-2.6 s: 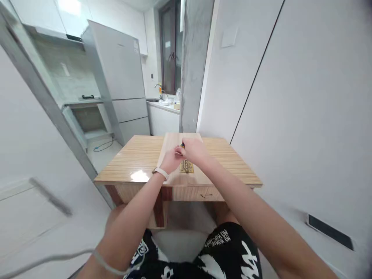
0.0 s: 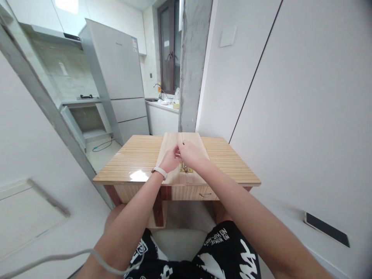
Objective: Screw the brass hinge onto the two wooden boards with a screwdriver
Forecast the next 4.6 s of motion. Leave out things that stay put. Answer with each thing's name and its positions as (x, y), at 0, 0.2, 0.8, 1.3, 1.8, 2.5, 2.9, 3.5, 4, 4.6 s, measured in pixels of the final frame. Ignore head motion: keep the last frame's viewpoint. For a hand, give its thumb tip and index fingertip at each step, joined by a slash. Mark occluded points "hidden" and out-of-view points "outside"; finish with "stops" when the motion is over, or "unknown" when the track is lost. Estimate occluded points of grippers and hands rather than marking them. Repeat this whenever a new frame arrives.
yellow and black screwdriver: (184, 149) (183, 152) (181, 150) (184, 151) (182, 149) (183, 150) (184, 152) (184, 149) (206, 158) (204, 158)
small metal screw: hidden hidden hidden hidden hidden (183, 164) (183, 163) (183, 162) (168, 155) (169, 156)
left hand: (184, 158)/(186, 149) (185, 157)/(186, 150) (183, 157)/(183, 156) (185, 155)/(186, 149) (183, 156)/(182, 152) (183, 154)/(184, 151) (183, 163)/(184, 158) (183, 164)/(182, 165) (168, 154)/(167, 154) (169, 156)/(167, 155)
right hand: (182, 152)/(179, 149) (182, 154)/(179, 152) (177, 147)/(182, 150) (184, 149)/(180, 147) (180, 145)/(182, 147) (183, 151)/(178, 147) (183, 152)/(181, 148) (187, 151)/(181, 149) (208, 159)/(206, 156) (206, 159)/(205, 155)

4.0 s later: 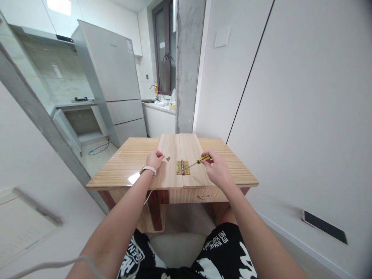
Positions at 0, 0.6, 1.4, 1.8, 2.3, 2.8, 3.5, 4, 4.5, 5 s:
yellow and black screwdriver: (202, 160) (200, 160) (195, 155) (185, 152) (186, 154) stops
left hand: (164, 156)/(162, 157) (165, 159)/(163, 158) (181, 156)/(181, 153) (187, 157)/(188, 152) (190, 157)/(189, 152) (187, 157)/(187, 156) (191, 155)/(191, 151) (189, 154)/(188, 152) (189, 155)/(188, 151) (190, 155)/(192, 149)
right hand: (204, 161)/(201, 158) (202, 161)/(201, 157) (195, 151)/(196, 148) (182, 149)/(186, 149) (186, 153)/(183, 153) (181, 148)/(188, 148) (188, 150)/(184, 150) (183, 147)/(189, 146) (185, 148)/(187, 149) (190, 148)/(187, 151)

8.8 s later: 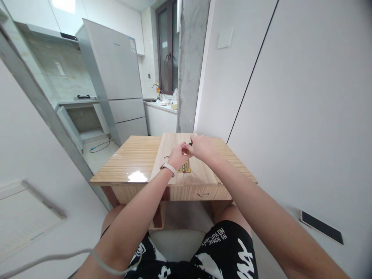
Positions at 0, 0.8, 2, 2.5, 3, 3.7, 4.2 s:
left hand: (192, 154)/(188, 152) (192, 153)/(192, 147) (191, 153)/(191, 145) (192, 154)/(189, 151) (193, 154)/(191, 147) (193, 155)/(193, 147) (190, 154)/(187, 153)
right hand: (185, 145)/(192, 144) (193, 148)/(187, 146) (192, 149)/(185, 147) (190, 144)/(193, 146) (193, 150)/(187, 148) (192, 148)/(189, 147) (186, 150)/(191, 145)

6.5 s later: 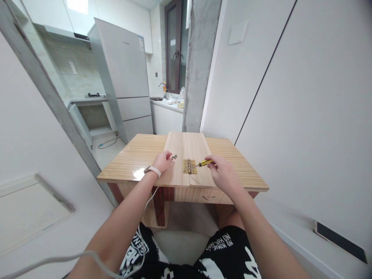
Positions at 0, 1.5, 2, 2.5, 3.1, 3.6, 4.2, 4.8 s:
yellow and black screwdriver: (205, 164) (190, 152) (189, 153) (187, 153) (187, 152) (186, 154) (186, 150) (185, 153)
left hand: (171, 159)/(172, 156) (189, 158)/(192, 154) (191, 157)/(189, 154) (190, 158)/(191, 156) (187, 158)/(186, 157) (190, 158)/(190, 149) (188, 157)/(184, 155) (189, 159)/(188, 151)
right hand: (210, 164)/(204, 161) (185, 148)/(194, 149) (187, 152)/(190, 152) (189, 152)/(187, 152) (181, 148)/(189, 150) (185, 152)/(181, 152) (182, 148)/(188, 149) (186, 152)/(183, 152)

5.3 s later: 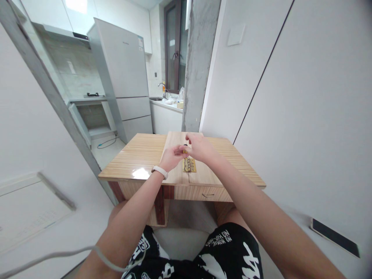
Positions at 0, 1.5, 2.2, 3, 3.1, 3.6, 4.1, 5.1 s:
right hand: (184, 146)/(186, 142) (182, 147)/(187, 149) (186, 150)/(186, 142) (191, 152)/(186, 153) (191, 152)/(185, 152) (184, 148)/(189, 150) (190, 152)/(182, 154) (190, 153)/(184, 151)

